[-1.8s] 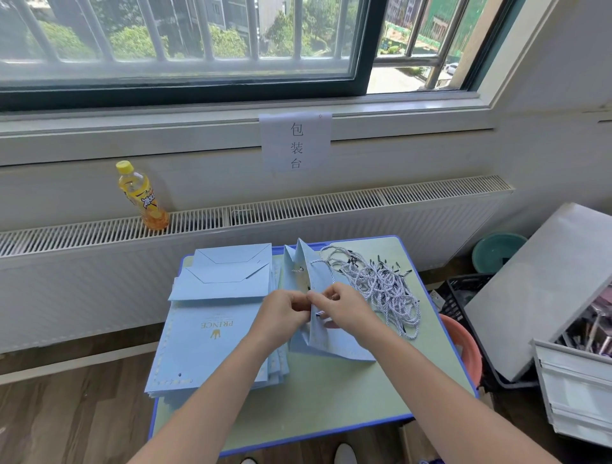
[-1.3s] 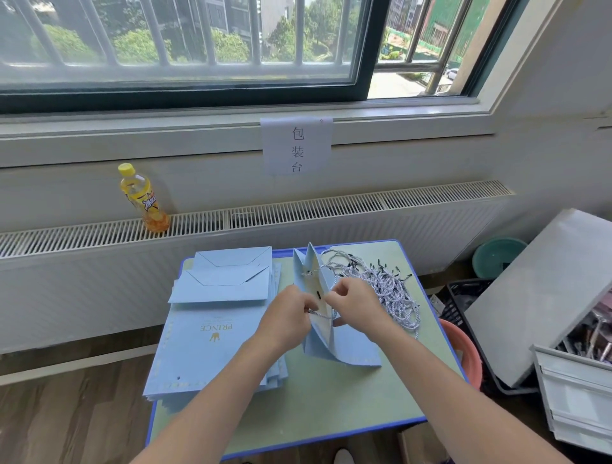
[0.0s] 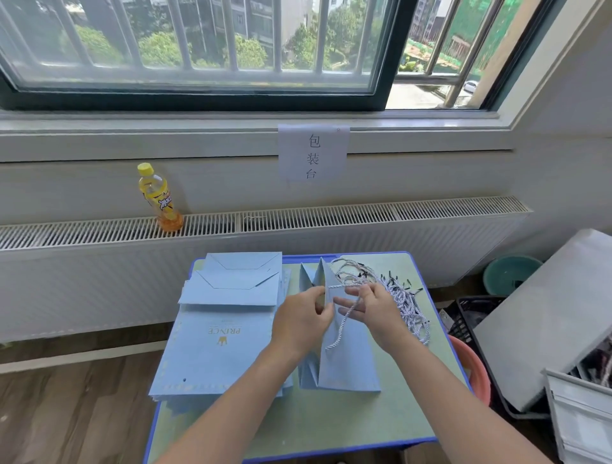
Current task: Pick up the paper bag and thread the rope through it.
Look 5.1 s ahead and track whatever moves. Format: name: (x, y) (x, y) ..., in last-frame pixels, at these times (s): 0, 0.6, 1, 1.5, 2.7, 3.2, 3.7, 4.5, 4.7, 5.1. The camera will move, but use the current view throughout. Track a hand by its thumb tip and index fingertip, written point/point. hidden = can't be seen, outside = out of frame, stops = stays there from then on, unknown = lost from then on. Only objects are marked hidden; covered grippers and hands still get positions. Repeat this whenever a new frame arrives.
light blue paper bag: (337, 330) (332, 333) (329, 333) (335, 330) (351, 305) (334, 301) (320, 318) (324, 320) (321, 314) (331, 302)
white rope handle: (352, 304) (337, 304) (335, 306) (338, 311) (413, 267) (355, 287) (349, 287) (331, 301) (337, 303) (327, 317)
left hand: (330, 298)/(332, 297) (315, 305)/(315, 312) (319, 314)/(318, 305) (319, 306)/(329, 303) (357, 268)/(355, 272) (347, 280)/(344, 286) (323, 279)/(311, 294) (311, 296)/(312, 307) (303, 290)/(299, 302) (300, 261)/(313, 262)
right hand: (363, 285)/(355, 289) (319, 339)/(323, 331) (332, 331)/(335, 335) (336, 307)/(334, 316) (403, 259)/(407, 252) (356, 282)/(356, 286) (351, 287)/(354, 289) (340, 315)/(344, 324) (338, 310)/(340, 312) (370, 274)/(372, 268)

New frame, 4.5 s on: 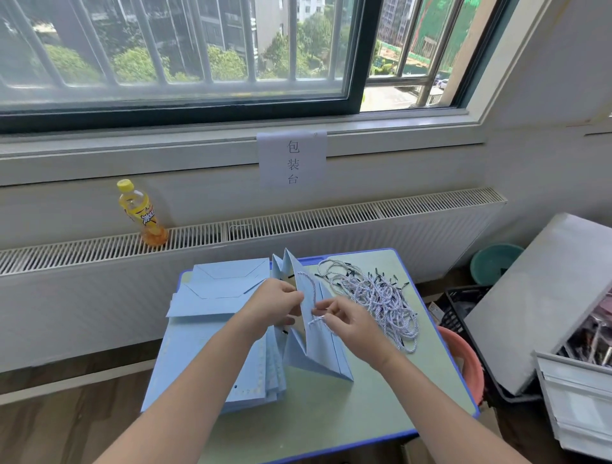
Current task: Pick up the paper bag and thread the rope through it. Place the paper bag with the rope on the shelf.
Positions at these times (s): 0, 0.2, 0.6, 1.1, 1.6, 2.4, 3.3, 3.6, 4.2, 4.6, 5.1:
light blue paper bag: (311, 320) (307, 314) (317, 302) (319, 288) (295, 274) (338, 351) (345, 351) (368, 315) (124, 393) outside hidden
white rope handle: (317, 301) (323, 303) (314, 317) (310, 276) (298, 270) (330, 339) (336, 339) (359, 301) (100, 388) outside hidden
left hand: (297, 298)/(298, 309) (288, 293)/(285, 304) (283, 264)/(295, 265) (279, 271)/(284, 272) (280, 268)/(294, 271) (347, 407)/(315, 372) (340, 373)/(320, 346) (333, 337)/(302, 323) (89, 452)/(66, 449) outside unknown
right hand: (327, 315)/(330, 323) (324, 309)/(326, 311) (353, 272)/(355, 266) (363, 253)/(365, 264) (295, 313)/(306, 278) (370, 365)/(373, 346) (371, 331)/(371, 337) (401, 295)/(409, 309) (173, 325)/(170, 304) outside outside

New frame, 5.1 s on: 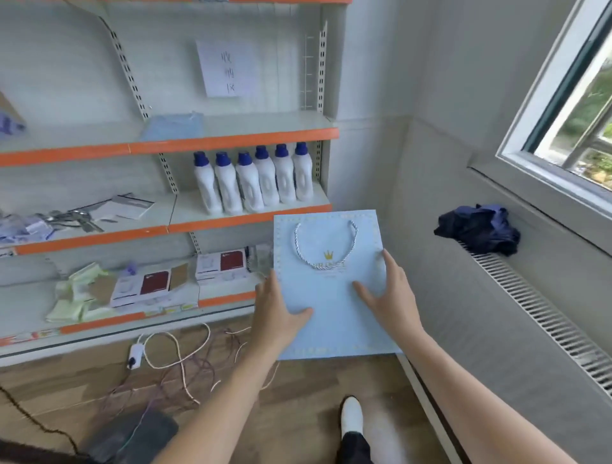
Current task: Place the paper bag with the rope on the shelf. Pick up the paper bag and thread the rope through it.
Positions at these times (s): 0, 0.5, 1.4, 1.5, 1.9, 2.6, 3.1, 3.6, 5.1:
light blue paper bag: (331, 284) (284, 144) (179, 111) (175, 115) (175, 121) (172, 121) (168, 115) hidden hidden
white rope handle: (325, 267) (280, 132) (178, 102) (174, 106) (174, 113) (172, 113) (170, 107) hidden hidden
left hand: (314, 312)/(279, 271) (274, 169)/(247, 150) (174, 118)/(157, 115) (169, 123)/(153, 119) (166, 131)/(152, 127) (172, 135)/(156, 126) (199, 117)/(189, 106) (344, 158)/(342, 139) outside
right hand: (356, 283)/(385, 250) (294, 154)/(303, 134) (190, 118)/(200, 113) (187, 121)/(197, 118) (186, 130)/(197, 129) (182, 132)/(196, 128) (216, 120)/(224, 108) (364, 161)/(383, 145) unknown

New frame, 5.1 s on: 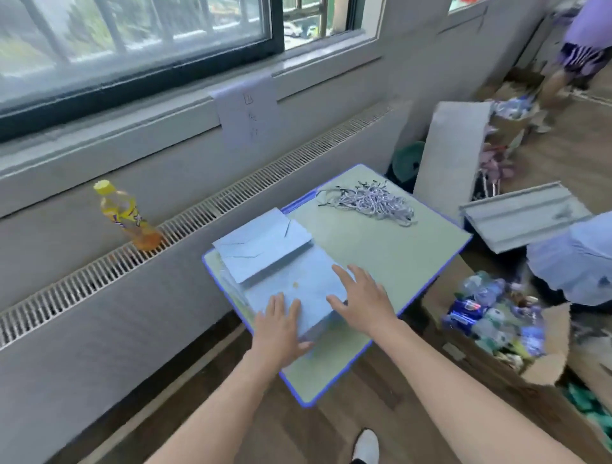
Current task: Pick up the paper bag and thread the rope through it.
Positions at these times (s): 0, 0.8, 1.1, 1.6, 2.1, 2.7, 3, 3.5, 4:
light blue paper bag: (285, 276) (302, 221) (335, 174) (393, 181) (383, 195) (379, 200) (373, 204) (368, 204) (368, 208)
white rope handle: hidden hidden hidden hidden hidden hidden (355, 197) (344, 207) (369, 205)
left hand: (313, 341)/(296, 299) (299, 238)/(299, 249) (332, 178)/(334, 195) (375, 181)/(373, 159) (369, 207)/(374, 199) (371, 186)/(367, 185) (355, 202)/(358, 203) (349, 206)/(352, 204) (344, 196)/(349, 211)
right hand: (329, 294)/(335, 262) (341, 208)/(347, 181) (347, 155)/(338, 147) (395, 153)/(381, 155) (386, 168)/(365, 163) (376, 180)/(361, 182) (367, 202)/(359, 201) (353, 211)/(350, 214) (359, 205)/(355, 204)

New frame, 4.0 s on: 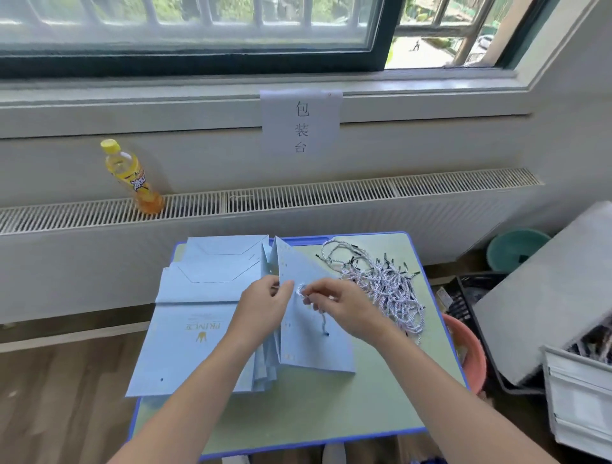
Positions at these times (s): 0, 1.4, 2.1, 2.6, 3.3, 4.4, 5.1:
light blue paper bag: (308, 311) (307, 310) (308, 310) (308, 315) (303, 318) (306, 318) (313, 326)
white rope handle: (318, 306) (313, 302) (321, 295) (310, 305) (327, 315) (326, 303) (335, 294)
left hand: (289, 279)/(283, 300) (301, 291)/(301, 306) (301, 295)/(303, 306) (298, 293)/(302, 309) (284, 300)/(293, 267) (299, 299)/(302, 261) (309, 263)/(311, 266)
right hand: (311, 297)/(303, 294) (323, 295)/(321, 283) (319, 293)/(318, 300) (306, 308)/(304, 295) (308, 274)/(302, 271) (298, 258)/(300, 276) (329, 267)/(325, 274)

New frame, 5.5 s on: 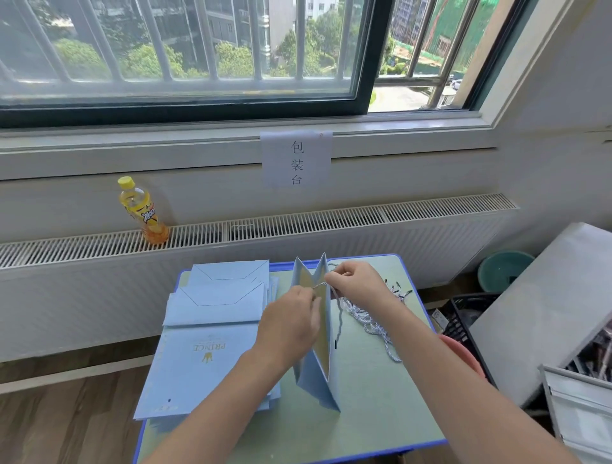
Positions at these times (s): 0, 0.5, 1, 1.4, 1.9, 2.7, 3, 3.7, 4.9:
light blue paper bag: (318, 335) (314, 334) (319, 334) (315, 334) (313, 335) (312, 329) (312, 323) (310, 310) (333, 300)
white rope handle: (338, 302) (333, 310) (319, 289) (320, 295) (311, 301) (320, 304) (322, 301) (318, 297) (350, 300)
left hand: (318, 293)/(312, 304) (282, 306)/(296, 284) (304, 310)/(314, 316) (301, 309)/(304, 316) (298, 306)/(302, 314) (294, 337)/(304, 311) (299, 331)/(303, 306) (302, 309)/(309, 305) (310, 308)/(321, 302)
right hand: (330, 280)/(328, 284) (340, 320)/(334, 321) (318, 276)/(315, 279) (323, 294)/(324, 305) (312, 309)/(320, 312) (308, 340)/(311, 337) (312, 336)/(316, 333) (306, 327)/(316, 324) (356, 304)/(348, 289)

